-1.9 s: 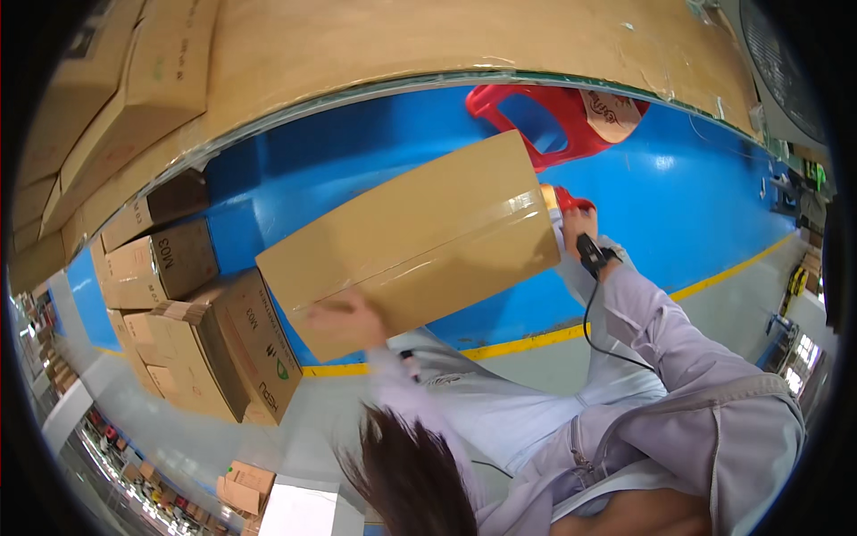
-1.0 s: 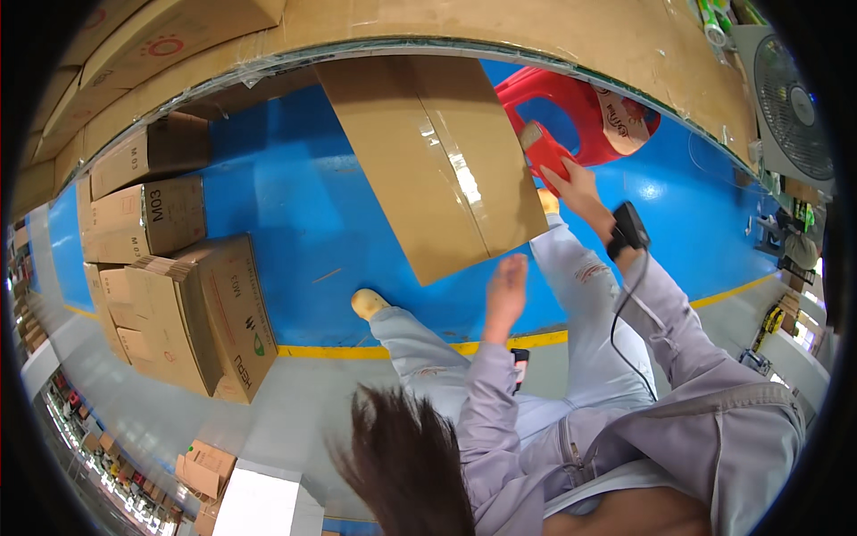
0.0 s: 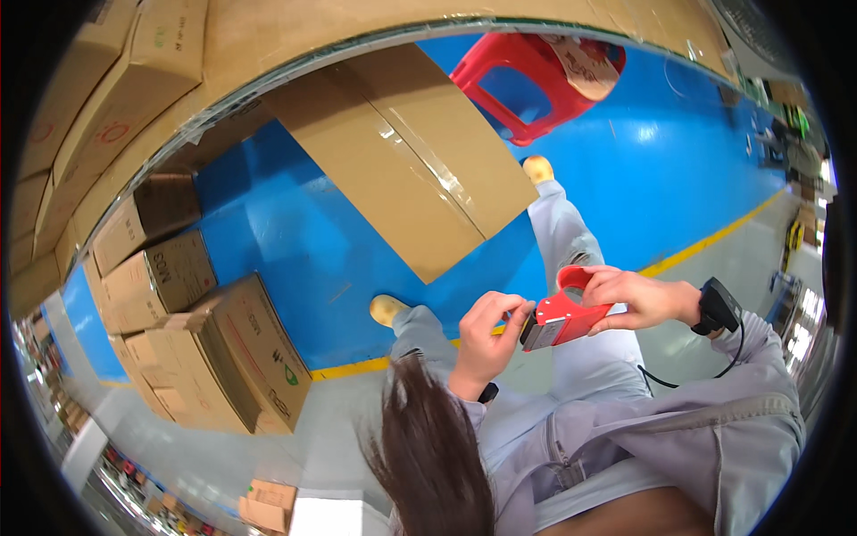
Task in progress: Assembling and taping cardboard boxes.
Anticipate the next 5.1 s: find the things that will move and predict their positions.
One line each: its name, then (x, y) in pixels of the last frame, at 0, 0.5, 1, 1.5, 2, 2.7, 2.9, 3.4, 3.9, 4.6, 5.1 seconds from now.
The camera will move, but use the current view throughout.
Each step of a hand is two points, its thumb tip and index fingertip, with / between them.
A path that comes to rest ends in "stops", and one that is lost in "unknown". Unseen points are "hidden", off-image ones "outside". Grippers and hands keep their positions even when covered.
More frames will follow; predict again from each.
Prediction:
red tape dispenser: (565, 312) (500, 317) (572, 229) (624, 135) (610, 135) (554, 160) (538, 169) (530, 175) (508, 159) (507, 161) (548, 157)
left hand: (526, 305)/(520, 304) (467, 312)/(467, 313) (413, 343)/(415, 344) (335, 350)/(339, 349) (341, 311)/(347, 314) (390, 254)/(394, 258) (389, 255)/(394, 257) (387, 246)/(401, 251) (379, 246)/(398, 246) (373, 245)/(391, 247) (399, 254)/(403, 261)
right hand: (598, 336)/(588, 318) (514, 333)/(534, 307) (580, 237)/(600, 218) (624, 132)/(636, 134) (607, 132)/(621, 134) (549, 158)/(575, 143) (531, 169)/(553, 150) (519, 173)/(532, 154) (495, 147)/(494, 136) (500, 149)/(505, 143) (547, 156)/(563, 159)

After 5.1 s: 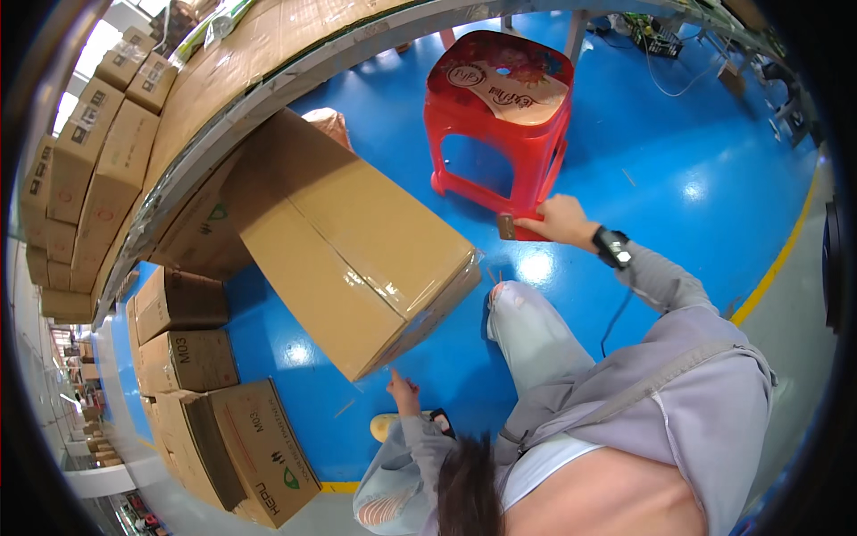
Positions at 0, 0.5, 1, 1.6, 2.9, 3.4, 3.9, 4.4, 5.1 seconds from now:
red tape dispenser: (525, 225) (514, 81) (526, 83) stops
left hand: (391, 366)/(400, 375) (348, 383)/(353, 369) (335, 387)/(350, 361) (345, 383)/(361, 339) (355, 375)/(358, 377) (352, 373)/(356, 374) (353, 371)/(354, 374) (351, 367)/(354, 372) (355, 369)/(362, 366)
right hand: (522, 223)/(548, 222) (506, 80)/(517, 64) (502, 227)/(476, 235) (485, 258)/(479, 244) (473, 252)/(483, 255) (467, 256)/(481, 252) stops

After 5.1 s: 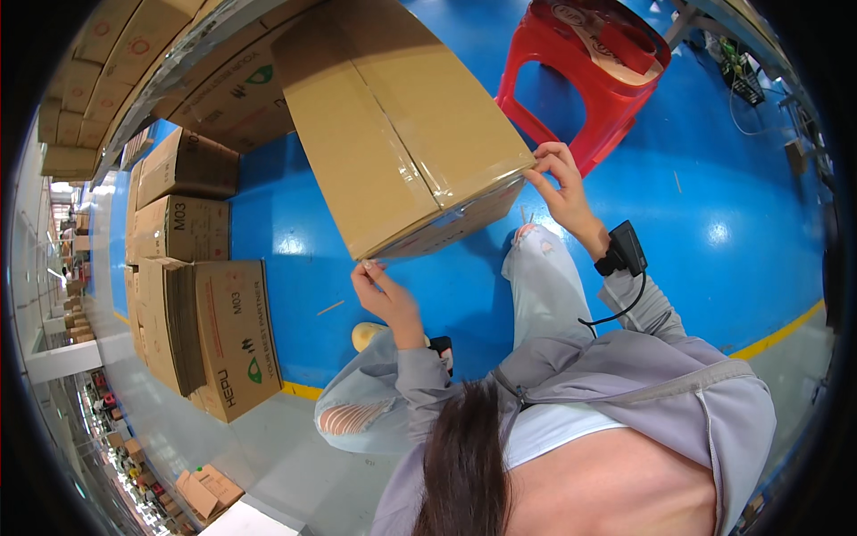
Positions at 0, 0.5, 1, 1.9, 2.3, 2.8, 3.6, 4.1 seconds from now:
left hand: (369, 263)/(376, 262) (372, 247)/(367, 257) (416, 228)/(385, 254) (441, 221)/(398, 167) (470, 207)/(422, 161) (468, 204)/(420, 162) (453, 212)/(414, 168) (338, 242)/(330, 226)
right hand: (526, 177)/(536, 175) (525, 177)/(533, 176) (532, 179)/(535, 176) (502, 204)/(477, 152) (501, 210)/(485, 159) (520, 193)/(494, 163) (505, 196)/(495, 159) (508, 191)/(513, 151)

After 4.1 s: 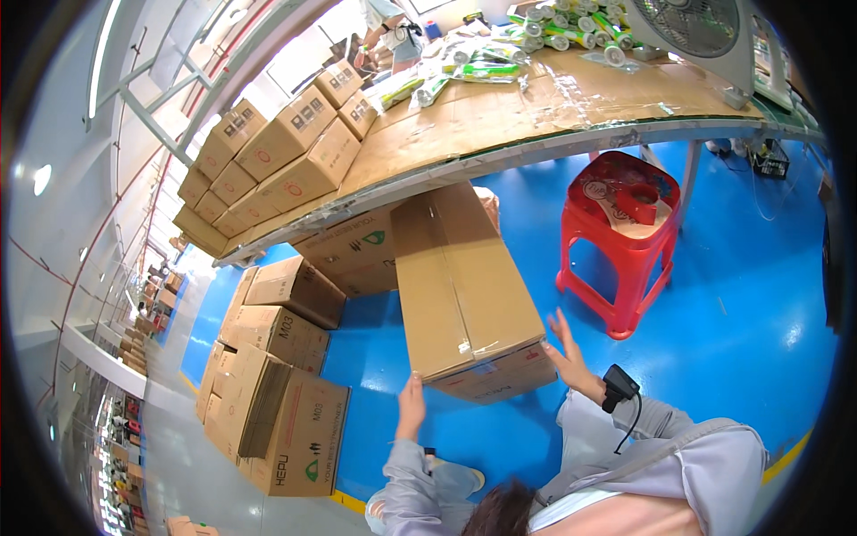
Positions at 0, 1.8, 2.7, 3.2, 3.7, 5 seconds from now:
red tape dispenser: (636, 204) (636, 204) (617, 265) (588, 350) (538, 391) (525, 417)
left hand: (421, 377)/(417, 365) (423, 437)/(413, 429) (470, 398)/(453, 363) (455, 388)/(450, 362) (502, 397)/(506, 385) (463, 410)/(467, 411)
right hand: (548, 343)/(554, 313) (516, 273)/(510, 264) (627, 274)/(633, 267) (598, 349)/(592, 350) (544, 391)/(554, 393) (536, 424)/(574, 413)

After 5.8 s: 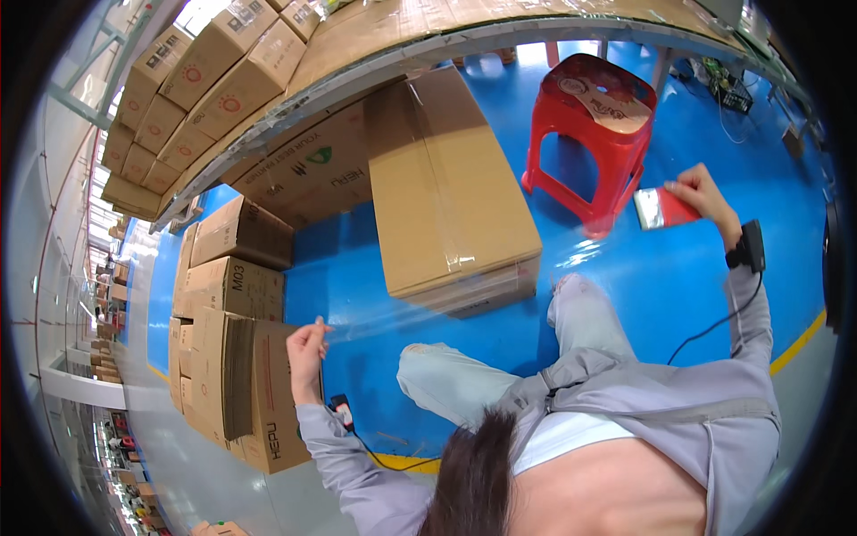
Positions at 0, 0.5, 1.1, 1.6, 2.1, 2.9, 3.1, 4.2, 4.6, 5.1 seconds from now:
red tape dispenser: (666, 206) (637, 213) (624, 220) (598, 234) (566, 249) (562, 245) (551, 243) (616, 97) stops
left hand: (314, 317)/(325, 329) (312, 306)/(321, 317) (331, 305)/(339, 314) (387, 307)/(394, 315) (414, 302)/(419, 308) (415, 296)/(423, 299) (408, 292)/(414, 292) (381, 314)/(392, 298) (388, 313)/(405, 297) (398, 318)/(411, 298)
right hand: (667, 185)/(690, 200) (640, 192)/(661, 205) (628, 201)/(642, 211) (602, 221)/(628, 222) (566, 233)/(586, 229) (555, 219)/(554, 213) (544, 216)/(541, 209) (606, 110)/(617, 97) (578, 191)/(577, 171) unknown

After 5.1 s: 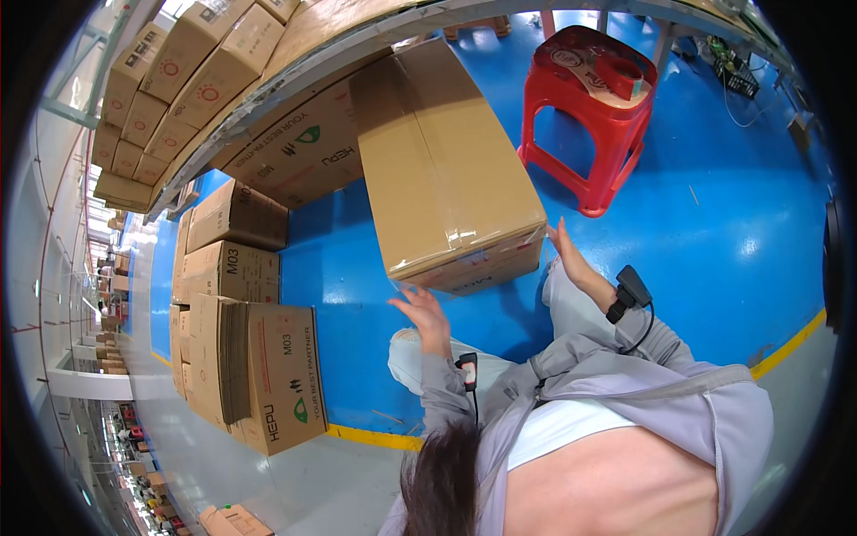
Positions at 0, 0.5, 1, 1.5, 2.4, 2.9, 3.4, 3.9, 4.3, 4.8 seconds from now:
left hand: (389, 297)/(403, 276) (390, 300)/(396, 286) (372, 300)/(384, 295) (382, 279)/(395, 285) (383, 277)/(390, 287) (396, 282)/(400, 283) (397, 287)/(398, 287) (399, 283)/(395, 284) (397, 278)/(386, 278) (395, 272)/(387, 253)

